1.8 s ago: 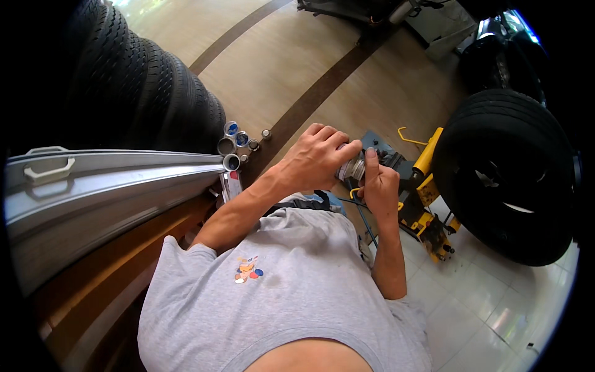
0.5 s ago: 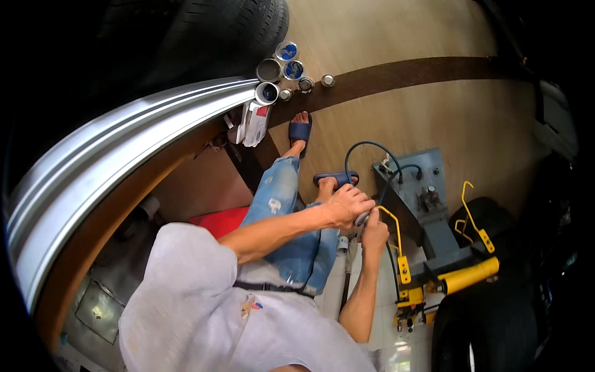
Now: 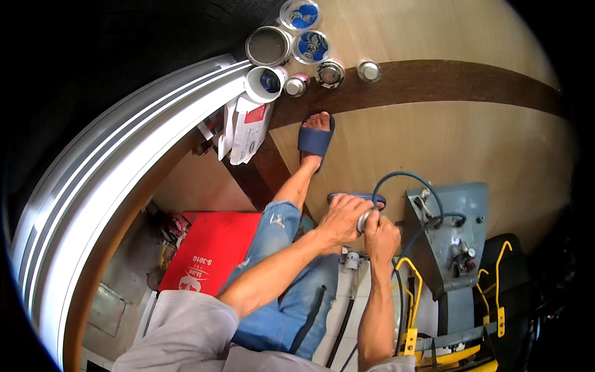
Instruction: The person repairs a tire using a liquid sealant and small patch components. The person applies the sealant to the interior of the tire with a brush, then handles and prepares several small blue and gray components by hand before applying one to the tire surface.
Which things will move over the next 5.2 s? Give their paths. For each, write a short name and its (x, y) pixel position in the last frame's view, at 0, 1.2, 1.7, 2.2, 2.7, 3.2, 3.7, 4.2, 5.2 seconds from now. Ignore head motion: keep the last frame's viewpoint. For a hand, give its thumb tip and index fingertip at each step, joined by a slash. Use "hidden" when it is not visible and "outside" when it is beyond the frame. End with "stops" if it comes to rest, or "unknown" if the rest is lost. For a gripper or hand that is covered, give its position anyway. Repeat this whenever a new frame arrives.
small metal sealant can: (365, 221) hidden hidden hidden (341, 101) stops
round blue and gray tire patch: hidden hidden hidden hidden hidden hidden (398, 160) outside (372, 261)
round blue tire patch: hidden hidden hidden hidden hidden hidden hidden (402, 368) (323, 152)
left hand: (364, 221)/(370, 204) (364, 214)/(364, 207) (335, 138)/(332, 134) (373, 225)/(375, 218) (332, 133)/(328, 128) (355, 157)/(352, 148) (385, 218)/(383, 220) outside/(407, 340) (322, 145)/(323, 138)
right hand: (374, 211)/(376, 224) (308, 48)/(308, 44) (308, 49)/(307, 48) (311, 47)/(311, 47) (313, 48)/(311, 45) (320, 46)/(321, 46) (407, 169)/(409, 155) outside (378, 268)/(374, 260)

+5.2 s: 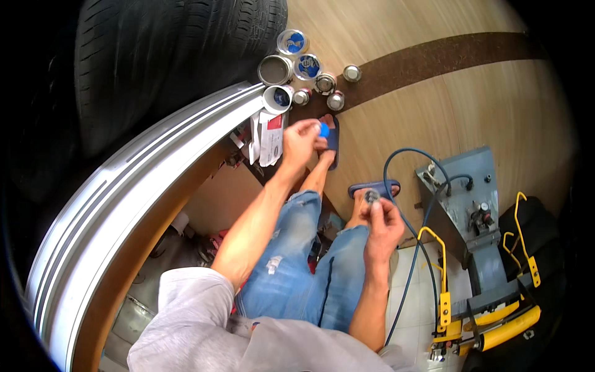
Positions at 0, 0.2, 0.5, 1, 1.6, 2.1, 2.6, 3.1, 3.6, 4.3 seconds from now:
round blue and gray tire patch: (372, 196) (357, 210) (348, 214) (409, 334) outside outside outside outside outside outside
round blue tire patch: (323, 130) (308, 83) (313, 70) hidden hidden hidden hidden hidden hidden hidden
left hand: (319, 123)/(320, 121) (302, 76)/(304, 77) (314, 112)/(318, 117) (399, 334)/(406, 321) outside outside unknown
right hand: (377, 199)/(374, 196) (362, 210)/(359, 211) (355, 217)/(352, 218) (408, 340)/(416, 347) outside outside outside outside outside outside

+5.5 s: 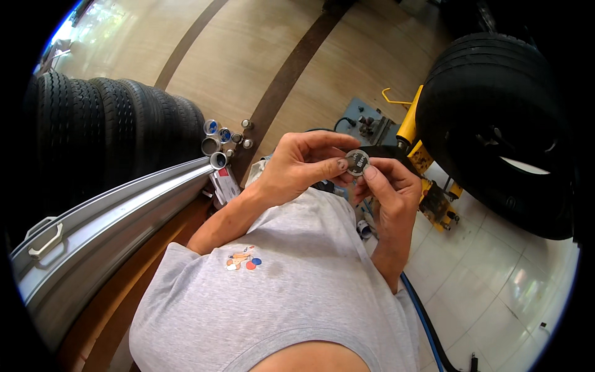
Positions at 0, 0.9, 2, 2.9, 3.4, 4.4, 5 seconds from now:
round blue and gray tire patch: (357, 163) (368, 167) (374, 161) (361, 155) (370, 145) (357, 145) (348, 137)
left hand: (344, 161)/(355, 139) (355, 176)/(363, 165) (364, 164)/(377, 144) (350, 147)/(359, 138) (349, 143)/(361, 141) (348, 129)/(359, 140) (342, 119)/(348, 135)
right hand: (371, 165)/(363, 159) (376, 170)/(374, 164) (388, 155)/(381, 156) (369, 152)/(366, 153) (388, 140)/(377, 144) (373, 149)/(371, 137) (360, 138)/(355, 138)

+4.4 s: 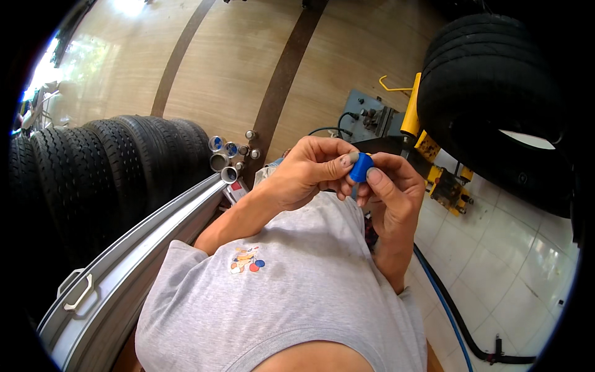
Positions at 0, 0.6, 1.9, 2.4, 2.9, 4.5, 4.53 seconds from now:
round blue and gray tire patch: (361, 167) (351, 159) (356, 166) (354, 172) stops
left hand: (349, 155)/(361, 161) (342, 143)/(350, 157) (342, 155)/(352, 165) (342, 164)/(355, 173) (337, 167)/(351, 170) (343, 170)/(355, 163) (343, 170)/(355, 163)
right hand: (376, 169)/(374, 156) (362, 159)/(358, 158) (373, 160)/(362, 165) (372, 168)/(363, 172) (372, 168)/(364, 174) (363, 166)/(366, 156) (363, 167)/(365, 158)

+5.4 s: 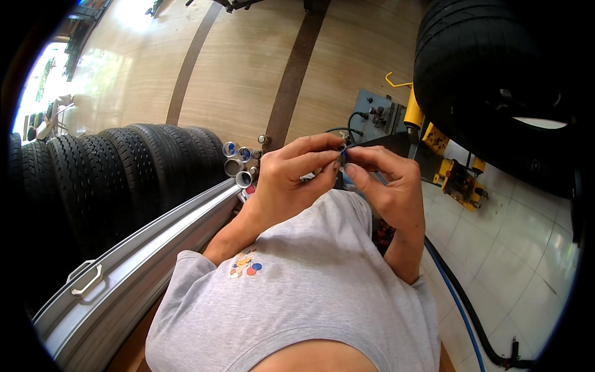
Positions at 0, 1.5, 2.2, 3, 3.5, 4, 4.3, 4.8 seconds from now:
round blue and gray tire patch: (342, 158) (350, 152) (347, 151) (346, 166) (350, 172) (355, 178) (358, 180) (366, 178)
left hand: (332, 162)/(338, 151) (331, 159)/(342, 147) (324, 151)/(333, 142) (326, 159)/(340, 157) (330, 163)/(343, 164) (338, 170)/(349, 171) (342, 173)/(352, 177) (353, 170)/(355, 180)
right hand: (351, 166)/(350, 151) (364, 153)/(355, 150) (370, 141)/(360, 140) (362, 162)/(356, 155) (358, 173)/(361, 162) (362, 178)/(365, 167) (363, 178)/(368, 169) (369, 174)/(376, 167)

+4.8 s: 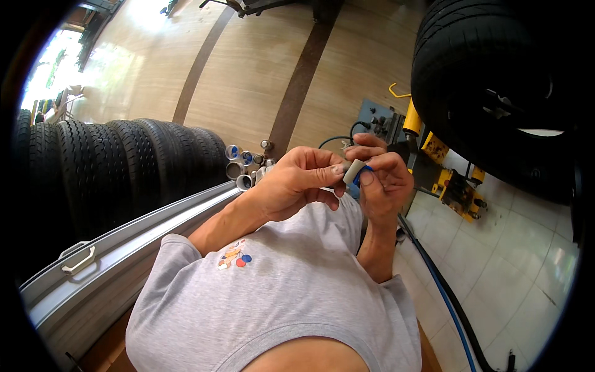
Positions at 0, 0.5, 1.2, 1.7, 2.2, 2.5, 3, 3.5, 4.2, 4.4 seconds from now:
round blue and gray tire patch: (355, 172) (364, 168) (379, 148) (373, 155) (369, 156) (370, 158) (366, 159) stops
left hand: (342, 163)/(344, 174) (351, 164)/(357, 175) (352, 162)/(360, 147) (352, 170)/(357, 155) (343, 166)/(352, 152) (346, 168)/(355, 154) (343, 168)/(352, 155) stops
right hand: (359, 169)/(366, 162) (368, 163)/(373, 158) (389, 150)/(391, 143) (386, 153)/(385, 149) (382, 155)/(381, 149) (381, 156)/(381, 148) (378, 157)/(379, 150) stops

